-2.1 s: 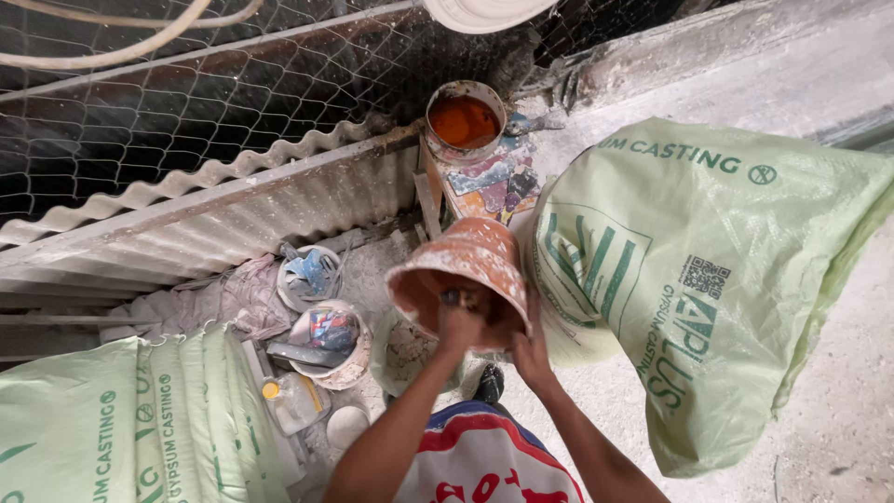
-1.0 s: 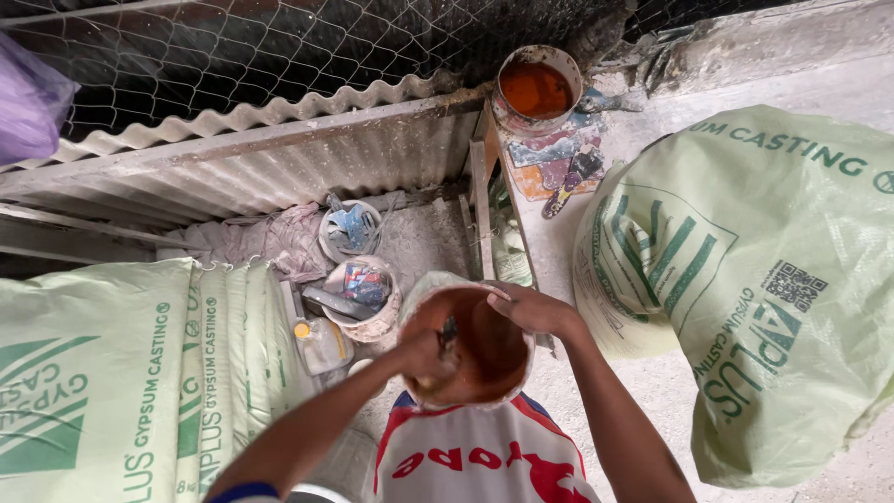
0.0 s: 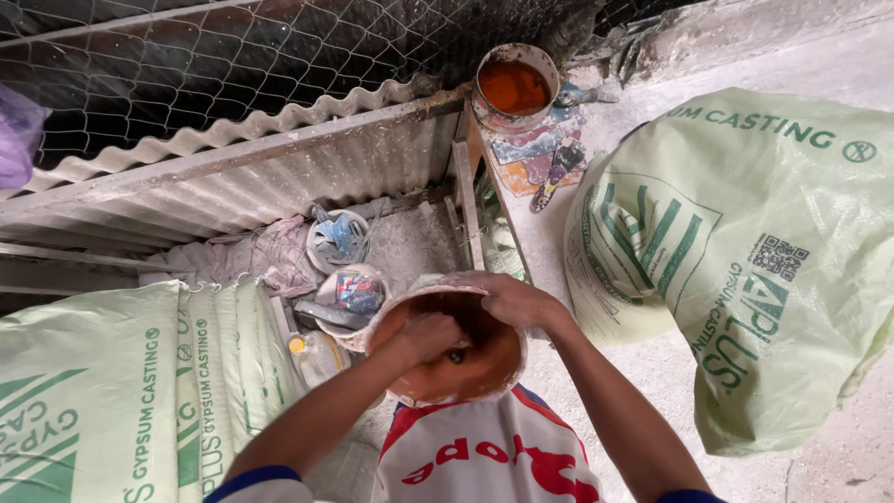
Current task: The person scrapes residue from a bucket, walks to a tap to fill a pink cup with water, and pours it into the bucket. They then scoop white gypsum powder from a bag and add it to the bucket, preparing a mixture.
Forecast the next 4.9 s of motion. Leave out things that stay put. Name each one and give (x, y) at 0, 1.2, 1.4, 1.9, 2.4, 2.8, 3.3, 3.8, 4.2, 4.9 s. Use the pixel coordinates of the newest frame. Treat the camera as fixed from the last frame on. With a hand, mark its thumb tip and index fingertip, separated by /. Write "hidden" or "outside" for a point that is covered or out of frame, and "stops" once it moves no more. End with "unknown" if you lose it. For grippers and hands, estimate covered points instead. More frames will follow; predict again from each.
orange plastic bucket: (447, 344) (516, 287) (510, 280) (498, 280) (475, 277) (473, 274) (497, 313) (489, 331) (483, 334) (466, 307)
paintbrush with black-tipped handle: (455, 349) (512, 270) (509, 262) (498, 289) (481, 276) (468, 251) (509, 349) (521, 366) (509, 341) (467, 294)
left hand: (466, 344)/(463, 344) (531, 281)/(524, 290) (512, 260)/(510, 248) (505, 303)/(506, 283) (503, 291)/(497, 300) (488, 232)/(492, 227) (520, 329)/(537, 322) (512, 351)/(505, 355) (512, 362)/(511, 359) (499, 293)/(497, 303)
right hand: (492, 304)/(450, 276) (570, 318)/(574, 302) (564, 318)/(571, 300) (562, 298)/(565, 282) (555, 277)/(539, 270) (554, 281)/(548, 279) (519, 246)/(507, 238) (486, 261)/(483, 255) (482, 255)/(478, 249) (504, 242)/(491, 231)

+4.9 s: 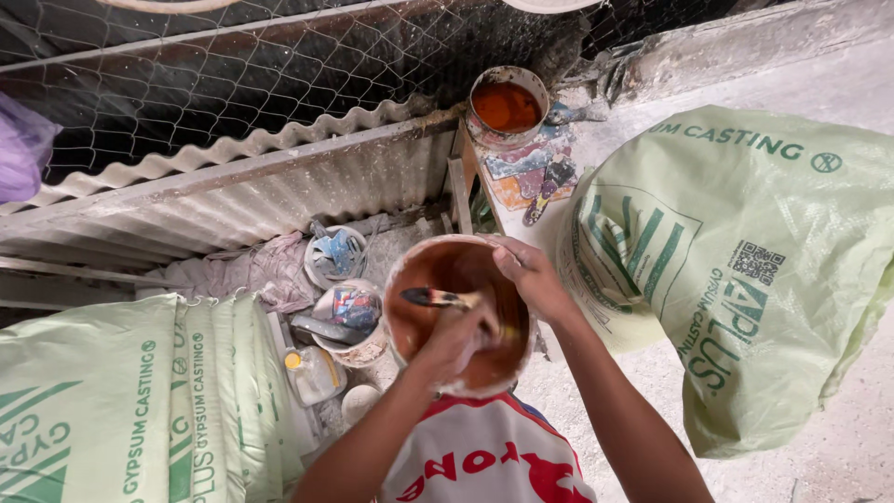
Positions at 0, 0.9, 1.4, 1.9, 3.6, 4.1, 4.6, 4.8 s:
orange plastic bucket: (460, 316) (496, 307) (472, 308) (466, 327) (507, 337) (521, 378) (654, 456) (762, 502)
paintbrush with black-tipped handle: (461, 303) (505, 328) (483, 292) (463, 347) (523, 89) (534, 94) (534, 94) hidden
left hand: (492, 301)/(491, 311) (522, 315)/(530, 302) (493, 317)/(491, 321) (457, 351)/(454, 344) (508, 110)/(494, 109) (468, 286)/(460, 288) (627, 404)/(612, 392) (714, 439)/(698, 422)
right hand: (495, 252)/(483, 241) (503, 257)/(496, 244) (509, 242)/(501, 233) (506, 250)/(497, 246) (564, 368)/(572, 358) (562, 402)/(572, 385) outside/(702, 492) outside

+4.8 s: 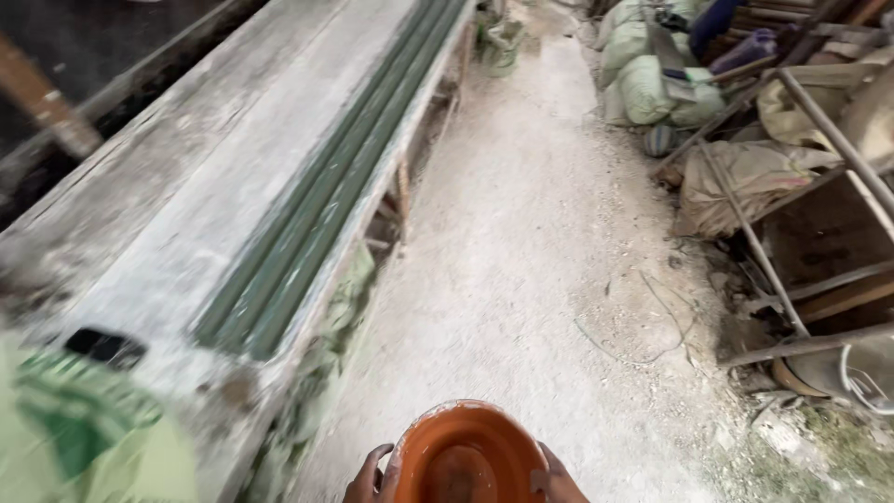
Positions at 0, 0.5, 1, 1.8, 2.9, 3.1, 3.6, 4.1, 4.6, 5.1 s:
orange plastic bucket: (467, 458) (540, 305) (575, 167) (589, 34) outside outside outside outside outside outside
left hand: (392, 461)/(386, 453) (492, 258)/(488, 268) (538, 131)/(535, 130) outside outside outside outside outside outside outside
right hand: (528, 475)/(519, 440) (587, 309)/(595, 300) (615, 161)/(617, 159) (621, 9)/(619, 12) outside outside outside outside outside outside

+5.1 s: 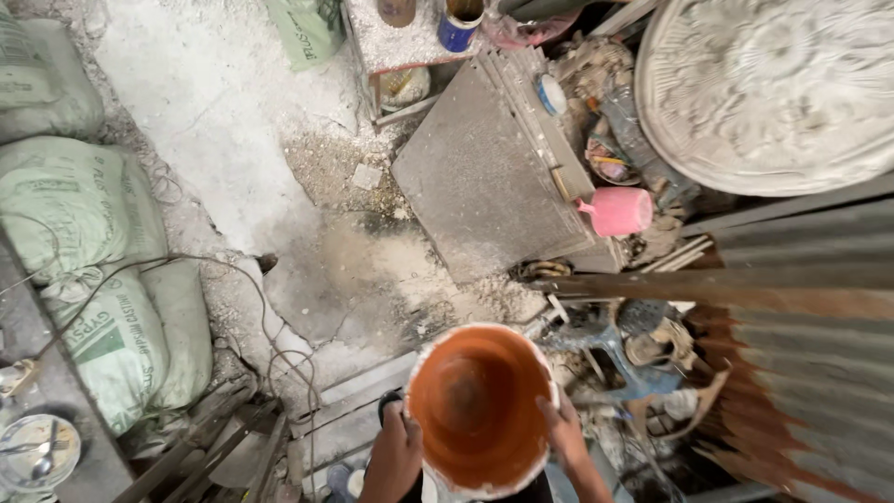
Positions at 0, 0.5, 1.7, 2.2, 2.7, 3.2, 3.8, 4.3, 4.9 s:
orange plastic bucket: (481, 409) (408, 267) stops
pink plastic cup with handle: (619, 211) (619, 211) (529, 232) (530, 313) (523, 307) stops
left hand: (411, 419)/(403, 410) (408, 293)/(401, 294) (496, 280)/(504, 268) (508, 327)/(505, 324) (506, 323)/(499, 324) stops
right hand: (541, 399)/(546, 383) (498, 323)/(500, 314) (534, 330)/(540, 322) (539, 314)/(547, 313) (548, 317)/(548, 314) (546, 319)/(549, 311) (539, 313)/(546, 309) stops

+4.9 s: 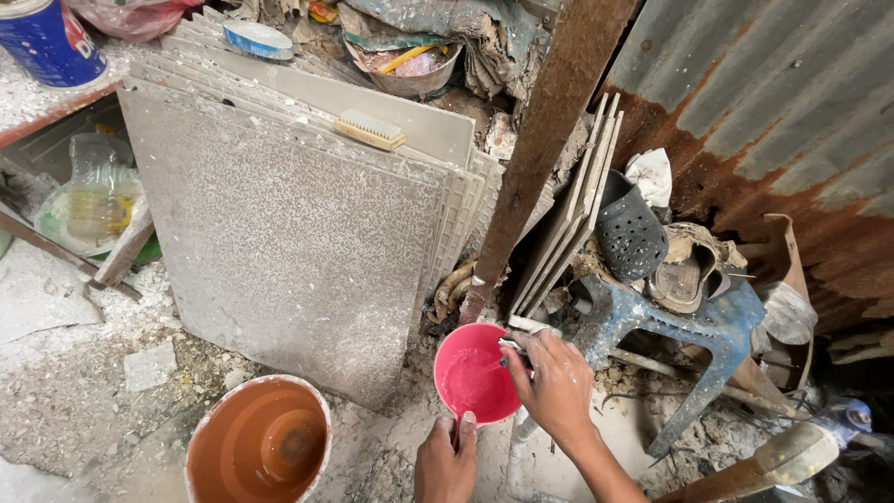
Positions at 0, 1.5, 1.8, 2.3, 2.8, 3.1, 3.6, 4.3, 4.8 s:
right hand: (506, 350)/(516, 338) (531, 353)/(515, 336) stops

